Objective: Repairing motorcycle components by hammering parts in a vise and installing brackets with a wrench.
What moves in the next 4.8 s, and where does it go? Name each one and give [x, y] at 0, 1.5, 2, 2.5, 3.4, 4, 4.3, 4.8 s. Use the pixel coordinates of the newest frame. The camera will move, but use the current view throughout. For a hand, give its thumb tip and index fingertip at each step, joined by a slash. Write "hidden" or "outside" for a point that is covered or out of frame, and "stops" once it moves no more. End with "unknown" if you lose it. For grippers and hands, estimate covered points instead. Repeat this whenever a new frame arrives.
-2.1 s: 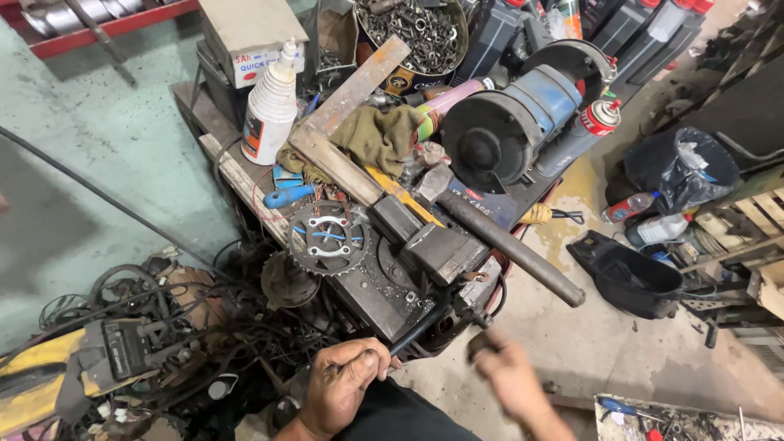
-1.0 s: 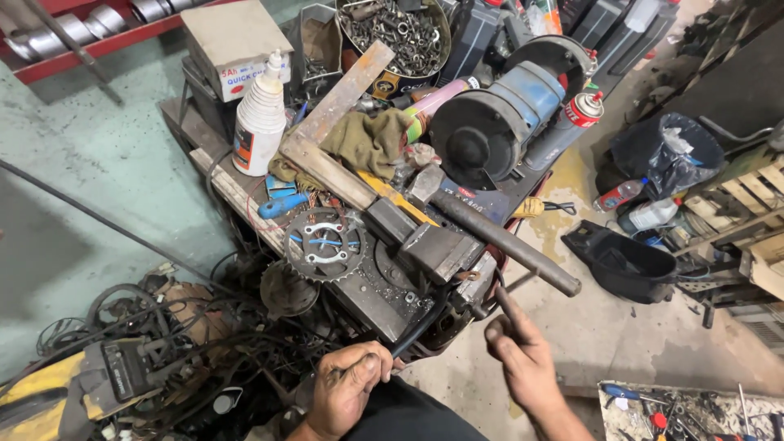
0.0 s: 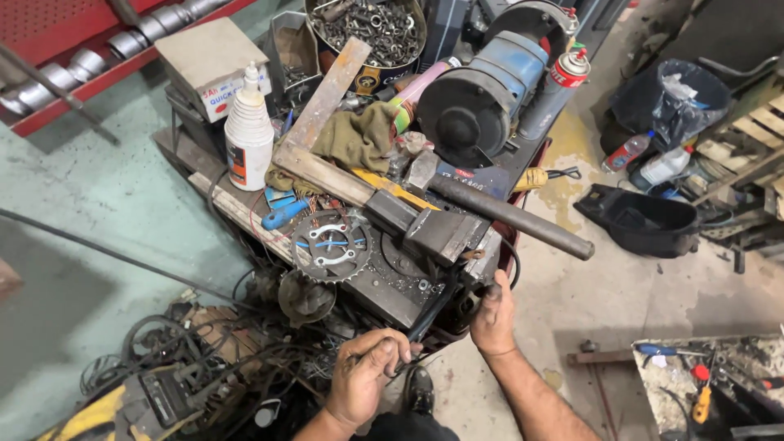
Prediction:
small sledge hammer: [492, 208] [492, 208] [492, 211] [487, 201] [582, 294] [553, 305] [604, 316] [548, 312]
steel vise handle: [490, 294] [472, 306] [475, 318] stops
left hand: [393, 339]/[411, 359] [383, 341]/[377, 371] [390, 352]/[379, 369] [382, 324]/[379, 367] [385, 326]/[387, 363] [388, 328]/[384, 368] [388, 329]/[386, 371] [386, 330]/[378, 370]
right hand: [494, 293]/[500, 272] [501, 291]/[470, 327] [536, 240]/[534, 213] [496, 220]/[482, 182] [562, 301]/[564, 262] [532, 316]/[560, 314] [572, 319]/[586, 288] [527, 316]/[534, 310]

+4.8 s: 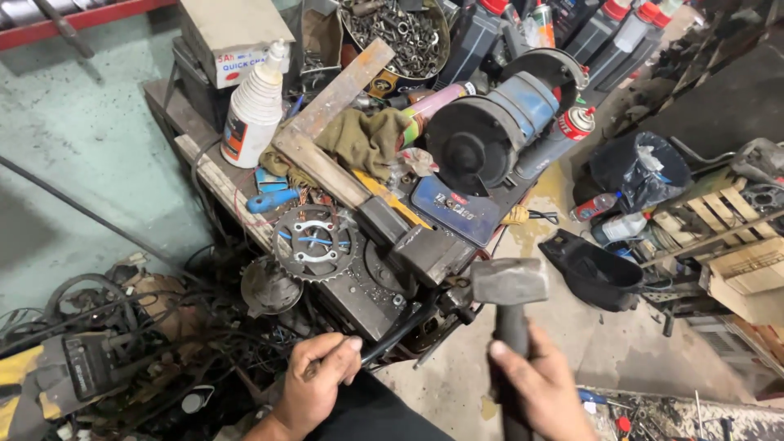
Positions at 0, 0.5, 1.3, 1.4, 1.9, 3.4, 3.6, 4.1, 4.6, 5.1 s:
small sledge hammer: [511, 345] [567, 342] [577, 346] [505, 348] [534, 350] [477, 221] [473, 220] [487, 233] stops
black bent metal bracket: [390, 341] [392, 336] [390, 339] [386, 338] [388, 340] [379, 345] [381, 343] [393, 329] [394, 347] [441, 358]
steel vise handle: [441, 342] [441, 342] [441, 342] [441, 342] [441, 342] [441, 342] [441, 342] [443, 329] [457, 319] [492, 325]
left hand: [357, 340]/[341, 380] [359, 339]/[342, 380] [359, 341]/[341, 380] [359, 339]/[342, 380] [358, 339]/[344, 380] [332, 373]/[338, 359] [327, 365]/[338, 357] [345, 341]/[342, 373] [351, 345]/[343, 385] [403, 394]/[418, 377]
right hand: [495, 348]/[502, 343] [547, 336]/[556, 330] [553, 338]/[569, 328] [481, 346]/[493, 333] [514, 353]/[527, 311] [451, 225]/[462, 196] [448, 220]/[457, 193] [428, 346]/[404, 344] [439, 315]/[450, 321] [498, 381]/[486, 355]

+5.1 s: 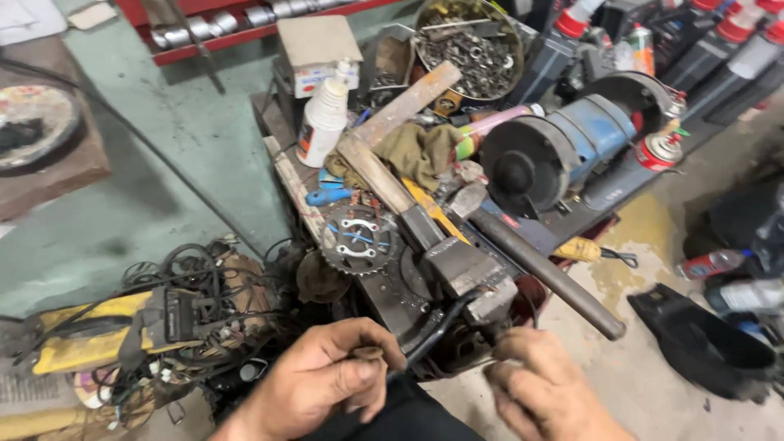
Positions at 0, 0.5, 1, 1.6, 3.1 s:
black bent metal bracket: [419, 349] [419, 350] [418, 363] [435, 370] [457, 356]
steel vise handle: [496, 341] [475, 352] [481, 354] [467, 365] [485, 348]
left hand: [370, 368]/[398, 364] [350, 341]/[391, 348] [367, 295]/[403, 246] [395, 344]/[425, 301] [445, 373]/[462, 341]
right hand: [492, 400]/[487, 372] [459, 364]/[458, 337] [474, 357]/[477, 341] [466, 365]/[473, 347] [477, 353]/[507, 310]

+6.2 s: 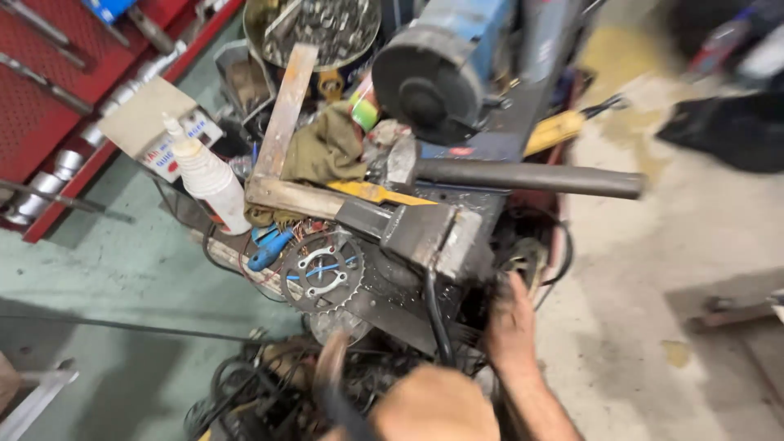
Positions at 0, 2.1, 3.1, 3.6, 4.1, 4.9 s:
black bent metal bracket: [441, 353] [447, 344] [427, 340] [423, 352] [374, 391] [371, 379]
steel vise handle: [505, 277] [502, 309] [518, 257] [511, 280] [489, 325] [505, 290]
left hand: [642, 408]/[601, 425] [487, 387]/[498, 435] [463, 370]/[472, 373] [453, 413]/[455, 384] [439, 431]/outside outside
right hand: [498, 303]/[499, 286] [483, 325]/[478, 326] [530, 255]/[526, 233] [509, 326]/[497, 300] [521, 320]/[491, 304] [523, 299]/[508, 288]

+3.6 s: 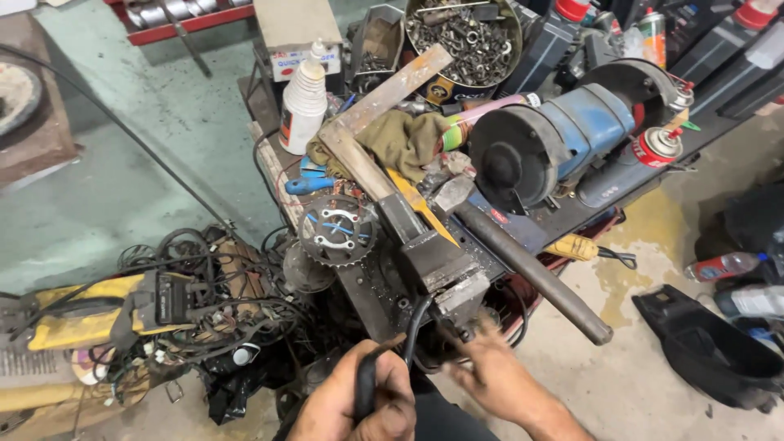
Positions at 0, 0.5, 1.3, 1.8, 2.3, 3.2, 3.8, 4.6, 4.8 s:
small sledge hammer: [517, 260] [517, 260] [517, 260] [504, 248] [507, 248] [591, 367] [584, 359] [612, 373] [586, 361]
black bent metal bracket: [404, 353] [347, 352] [349, 344] [344, 347] [335, 352] [315, 317] [329, 331] [342, 222] [357, 218]
steel vise handle: [468, 336] [437, 358] [473, 345] [463, 335] stops
left hand: [406, 406]/[408, 387] [379, 409]/[375, 429] [347, 433]/[378, 429] [377, 437]/[346, 431] [348, 440]/[374, 440] [306, 398]/[311, 398] [300, 346]/[313, 320] [327, 134]/[331, 128] [334, 135]/[335, 115]
right hand: [446, 368]/[449, 342] [465, 372]/[453, 347] [480, 361]/[474, 346] [512, 278]/[521, 240] [511, 270]/[520, 230] [550, 395]/[568, 363] [549, 388]/[565, 352] [580, 397]/[603, 355] [565, 381]/[581, 338]

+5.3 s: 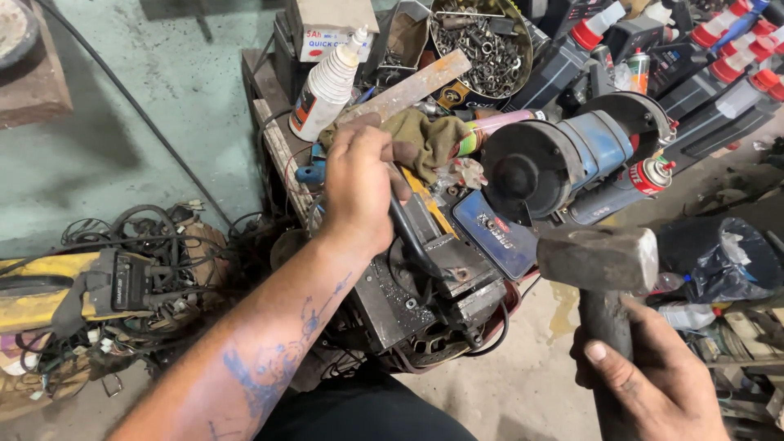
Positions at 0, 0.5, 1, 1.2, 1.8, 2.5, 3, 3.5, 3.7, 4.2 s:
small sledge hammer: [605, 337] [590, 314] [542, 278] [534, 269] [555, 255] [583, 192] [572, 229] [619, 283] [615, 354] [579, 385]
black bent metal bracket: [399, 218] [398, 209] [397, 208] [390, 209] [388, 203] [389, 205] [389, 203] [383, 218] [381, 207] [410, 249]
left hand: [380, 142]/[384, 122] [382, 139]/[390, 115] [378, 149]/[385, 151] [371, 161]/[379, 158] [401, 189]/[388, 198] [398, 188]/[391, 187] [395, 187]/[388, 188] [401, 186]/[383, 195] [411, 195]/[388, 200] [444, 284]/[426, 239]
right hand: [594, 352]/[602, 300] [586, 334]/[586, 285] [527, 284]/[512, 267] [520, 283]/[499, 239] [544, 265]/[526, 207] [569, 213]/[557, 126] [558, 254]/[544, 171] [607, 312]/[614, 238] [589, 382]/[600, 337] [550, 410]/[558, 381]

